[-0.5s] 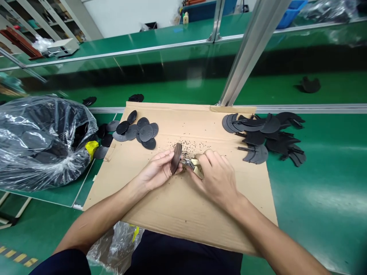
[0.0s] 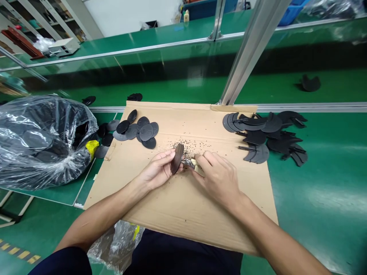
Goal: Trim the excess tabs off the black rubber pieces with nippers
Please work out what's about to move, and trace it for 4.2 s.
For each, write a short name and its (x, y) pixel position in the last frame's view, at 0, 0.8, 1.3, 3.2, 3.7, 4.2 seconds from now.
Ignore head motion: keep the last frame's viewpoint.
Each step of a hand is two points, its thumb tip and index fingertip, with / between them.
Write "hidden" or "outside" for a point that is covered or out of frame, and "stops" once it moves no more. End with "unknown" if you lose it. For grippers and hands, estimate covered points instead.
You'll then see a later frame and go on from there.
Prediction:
nippers with cream handles: (190, 163) (197, 159) (209, 159) (187, 170) (203, 162) (223, 153)
layered black rubber piece: (177, 159) (186, 177) (187, 157) (157, 100) stops
layered black rubber piece: (310, 83) (310, 83) (310, 83) (310, 83) (320, 95) (203, 116)
left hand: (177, 155)/(178, 151) (185, 166)/(189, 157) (178, 152)/(177, 151) (300, 108)/(304, 100) (337, 89)/(325, 91) (205, 121)/(192, 107)
right hand: (192, 162)/(196, 163) (200, 159)/(200, 154) (200, 160)/(199, 157) (194, 177)/(197, 170) unknown

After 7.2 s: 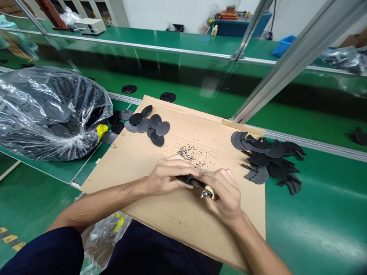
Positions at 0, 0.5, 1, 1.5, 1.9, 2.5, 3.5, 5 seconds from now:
nippers with cream handles: (208, 192) (205, 193) (213, 193) (207, 199) (217, 185) (199, 183) (203, 176) (195, 169)
layered black rubber piece: (190, 181) (190, 184) (192, 181) (183, 198) (192, 174) (179, 176) (180, 174) (190, 163)
left hand: (194, 185)/(202, 176) (192, 185)/(198, 179) (184, 174)/(201, 178) (192, 194)/(194, 192) (188, 176)/(197, 165) (184, 170)/(191, 168) (185, 168)/(187, 166) (188, 162)/(192, 155)
right hand: (206, 183)/(195, 179) (203, 183)/(196, 183) (201, 183)/(197, 183) (197, 188)/(194, 191) (201, 179)/(203, 181) (194, 181)/(192, 178) (209, 176)/(202, 178) (205, 174)/(199, 162)

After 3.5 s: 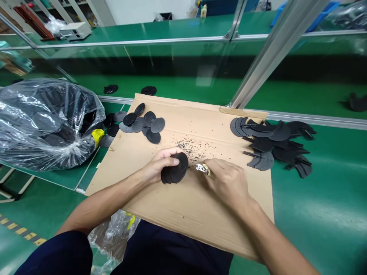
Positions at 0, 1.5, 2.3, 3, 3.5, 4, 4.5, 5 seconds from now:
nippers with cream handles: (202, 168) (193, 162) (194, 164) (200, 156) (201, 161) (198, 163) (194, 165) (201, 165)
layered black rubber piece: (174, 169) (181, 155) (182, 157) (186, 161) (183, 91) (199, 100) (191, 97) (182, 94)
layered black rubber piece: (237, 127) (237, 127) (237, 127) (237, 127) (237, 127) (237, 127) (237, 127) (231, 122)
left hand: (181, 162)/(184, 160) (184, 156)/(188, 148) (184, 156)/(186, 151) (185, 159)/(186, 151) (182, 93)/(185, 90) (194, 97)/(195, 97) (217, 99)/(216, 101) (243, 121)/(237, 121)
right hand: (208, 167)/(202, 170) (204, 166)/(196, 154) (208, 165)/(197, 156) (210, 165)/(204, 151) (209, 167)/(202, 153) (204, 173)/(201, 158) (200, 175)/(199, 165) (207, 171)/(204, 164)

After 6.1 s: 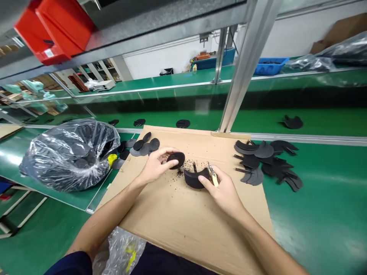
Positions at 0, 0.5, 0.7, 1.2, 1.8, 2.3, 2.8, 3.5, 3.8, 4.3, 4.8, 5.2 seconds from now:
nippers with cream handles: (213, 175) (205, 180) (204, 183) (203, 193) (205, 195) (203, 196) (202, 189) (196, 190) (200, 180) (190, 180) (194, 179) (196, 181)
layered black rubber piece: (196, 178) (192, 188) (195, 192) (194, 192) (191, 197) (190, 202) (175, 188) (179, 194) (180, 177) (175, 177) (177, 173) (183, 124)
black oval rubber disc: (176, 160) (189, 180) (191, 184) (185, 187) (182, 192) (181, 197) (169, 181) (175, 187) (179, 173) (180, 175) (180, 171) hidden
left hand: (177, 159)/(178, 152) (186, 179)/(194, 168) (187, 183)/(194, 171) (186, 188)/(190, 181) (178, 184)/(188, 187) (179, 188)/(187, 189) (175, 173)/(179, 176) (180, 178)/(182, 182) (181, 171)/(184, 162) (181, 177)/(182, 171) (180, 171)/(179, 167) (186, 126)/(186, 124)
right hand: (199, 174)/(200, 173) (192, 180)/(199, 184) (191, 181)/(196, 186) (194, 188)/(189, 187) (191, 191)/(188, 190) (191, 191)/(188, 190) (190, 187)/(189, 186) (198, 186)/(195, 193) (195, 177)/(199, 178) (198, 178)/(197, 181) (203, 178)/(199, 180) (203, 182)/(200, 181)

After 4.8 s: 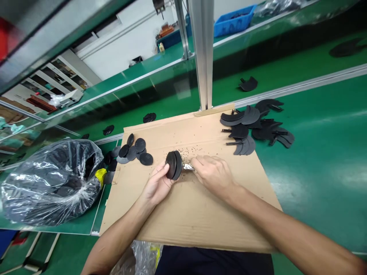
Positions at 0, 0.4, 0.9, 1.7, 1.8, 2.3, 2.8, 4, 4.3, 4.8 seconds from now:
nippers with cream handles: (188, 167) (190, 169) (191, 171) (192, 174) (194, 172) (205, 159) (204, 158) (196, 172) (197, 173) (196, 179)
layered black rubber piece: (174, 165) (167, 114) (173, 114) (163, 116) stops
layered black rubber piece: (231, 119) (231, 119) (231, 119) (233, 120) (230, 118) (193, 158) (192, 162) (186, 177) (187, 178) (184, 175)
black oval rubber disc: (146, 159) (146, 159) (146, 159) (146, 159) (146, 159) (146, 159) (150, 155) (184, 174) stops
left hand: (170, 165)/(168, 161) (167, 116)/(166, 114) (170, 112)/(169, 112) (232, 125)/(236, 118) (227, 122)/(229, 117) (186, 161)/(186, 159) (143, 158)/(151, 155) (176, 173)/(177, 164) (175, 174)/(176, 163) (177, 179)/(180, 168)
right hand: (196, 164)/(193, 167) (198, 167)/(194, 167) (199, 169)/(195, 170) (197, 174)/(196, 172) (198, 173)/(196, 171) (193, 157)/(194, 155) (193, 158)/(196, 159) (182, 173)/(190, 176) (181, 174)/(192, 178) (185, 177)/(180, 179)

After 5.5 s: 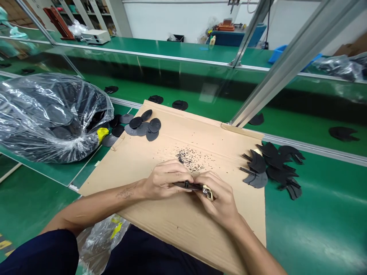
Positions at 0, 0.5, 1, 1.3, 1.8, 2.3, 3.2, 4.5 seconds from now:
nippers with cream handles: (208, 192) (212, 190) (201, 185) (197, 188) (196, 193) (200, 176) (193, 174) (198, 170)
layered black rubber piece: (190, 186) (190, 181) (180, 177) (180, 185) (178, 190) (183, 189) (182, 166) (178, 181)
black oval rubber disc: (188, 185) (188, 181) (178, 174) (178, 181) (177, 186) (182, 185) (181, 165) (179, 171)
left hand: (191, 188)/(194, 184) (184, 186)/(196, 178) (182, 177)/(186, 172) (183, 185)/(187, 180) (183, 191)/(185, 186) (189, 189)/(198, 176) (186, 162)/(185, 157) (186, 168)/(188, 163)
right hand: (196, 185)/(191, 185) (195, 184)/(194, 184) (196, 180)/(193, 181) (196, 182)/(193, 183) (197, 183)/(195, 191) (213, 175)/(205, 176) (203, 174)/(197, 169) (208, 175)/(202, 166)

